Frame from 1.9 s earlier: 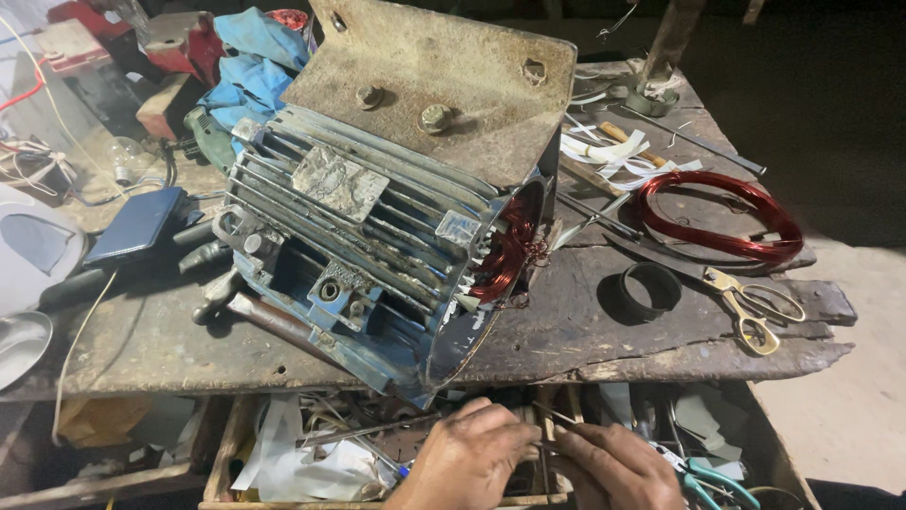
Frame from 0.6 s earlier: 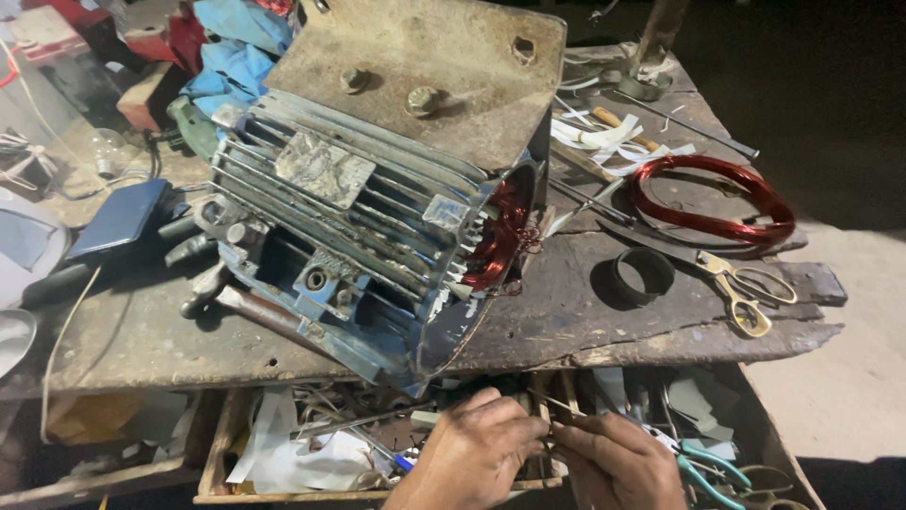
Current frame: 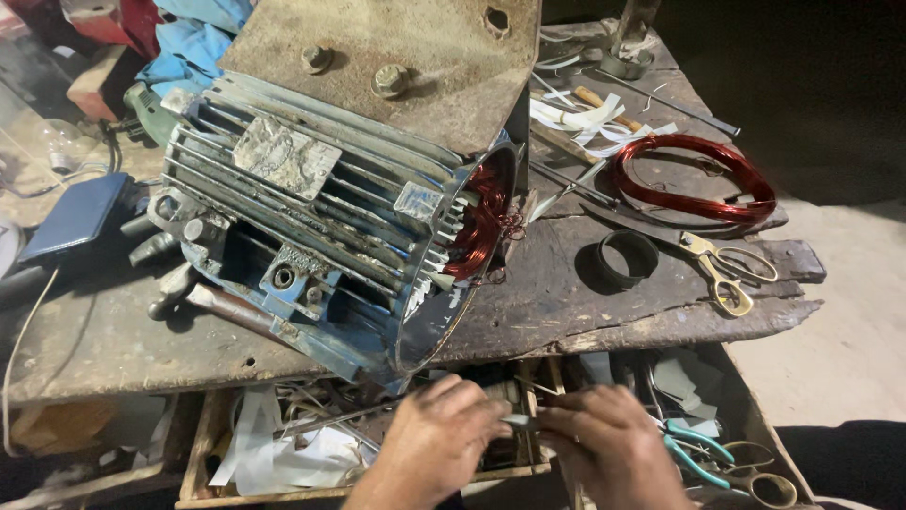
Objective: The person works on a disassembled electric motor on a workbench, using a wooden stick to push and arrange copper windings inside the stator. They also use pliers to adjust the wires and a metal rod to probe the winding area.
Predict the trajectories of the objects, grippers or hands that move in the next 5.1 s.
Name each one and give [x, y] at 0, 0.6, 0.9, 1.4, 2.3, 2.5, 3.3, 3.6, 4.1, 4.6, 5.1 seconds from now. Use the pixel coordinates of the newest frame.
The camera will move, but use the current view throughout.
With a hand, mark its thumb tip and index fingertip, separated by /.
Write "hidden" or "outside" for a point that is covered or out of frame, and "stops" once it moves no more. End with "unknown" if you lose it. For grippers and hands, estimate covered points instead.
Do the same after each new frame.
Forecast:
thin wooden stick: [524, 421] [514, 409] [508, 413] [520, 409] [502, 295] [489, 272] [469, 272] [477, 283] [463, 289] stops
blue smartphone: [74, 215] [74, 215] [74, 215] [74, 215] [89, 212] [88, 215] [13, 272] hidden hidden hidden hidden
left hand: [499, 434]/[501, 409] [499, 431]/[503, 409] [492, 421]/[495, 400] [502, 414]/[501, 397] [70, 249]/[94, 226] [65, 254]/[96, 230] [140, 385]/[116, 340] outside outside/[612, 504] outside/[650, 490] outside/[640, 487]
right hand: [552, 437]/[549, 412] [539, 436]/[529, 407] [533, 428]/[526, 401] [544, 424]/[540, 394] [533, 316]/[531, 296] [515, 296]/[512, 278] [498, 289]/[497, 278] [492, 296]/[492, 267] [463, 302]/[451, 251] [467, 302]/[462, 250] [471, 297]/[458, 254]

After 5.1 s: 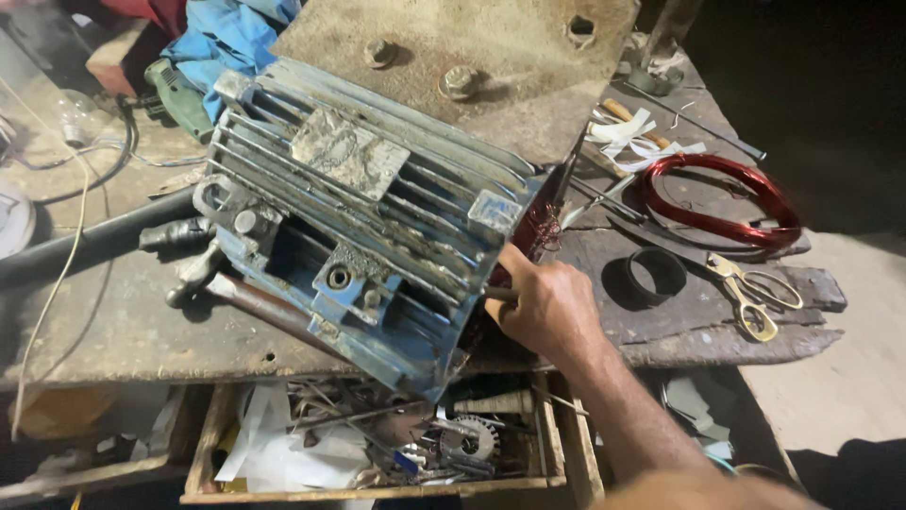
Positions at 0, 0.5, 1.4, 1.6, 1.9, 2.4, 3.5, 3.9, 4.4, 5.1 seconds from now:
thin wooden stick: [500, 293] [522, 286] hidden hidden hidden hidden [515, 267] [521, 272] [517, 265] [528, 276]
left hand: outside/[730, 502] [571, 363]/[575, 318] [585, 360]/[526, 271] [582, 365]/[524, 266] [581, 369]/[518, 264] [580, 359]/[505, 270] [583, 357]/[505, 268] [590, 354]/[510, 269] [591, 356]/[509, 264] [585, 347]/[503, 266]
right hand: [504, 297]/[495, 252] [548, 329]/[544, 260] [544, 303]/[544, 281] [544, 298]/[539, 272] [548, 288]/[539, 266] [520, 296]/[518, 268] [515, 293]/[518, 268] [538, 297]/[537, 275] [516, 296]/[516, 271] [543, 296]/[541, 277]

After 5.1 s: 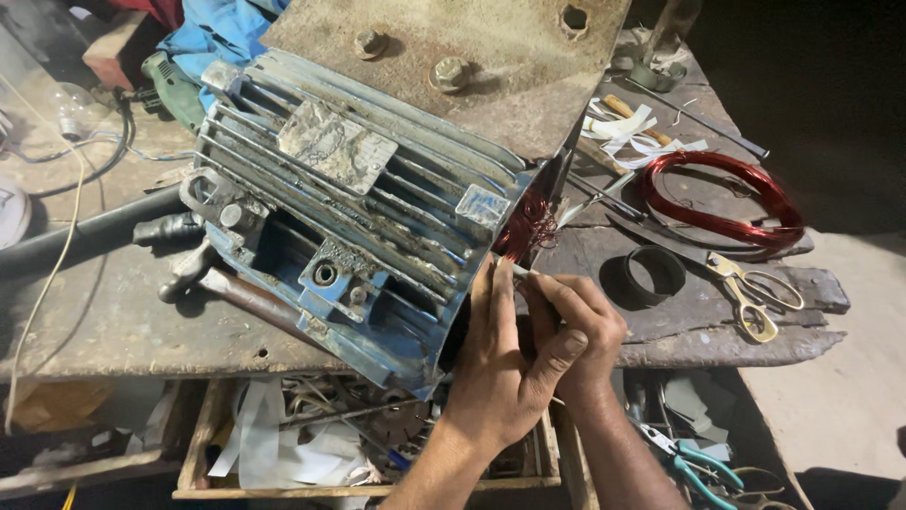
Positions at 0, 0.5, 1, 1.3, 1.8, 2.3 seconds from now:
thin wooden stick: [522, 272] [501, 254] [494, 255] [490, 254] hidden hidden
left hand: [576, 345]/[497, 262] [571, 344]/[491, 259] [571, 350]/[490, 265] [577, 373]/[498, 274] [477, 449]/[460, 405] [338, 440]/[331, 408]
right hand: [537, 293]/[536, 273] [504, 279]/[506, 254] [534, 265]/[513, 258] [522, 278]/[498, 256] [520, 280]/[499, 263] [521, 276]/[492, 257]

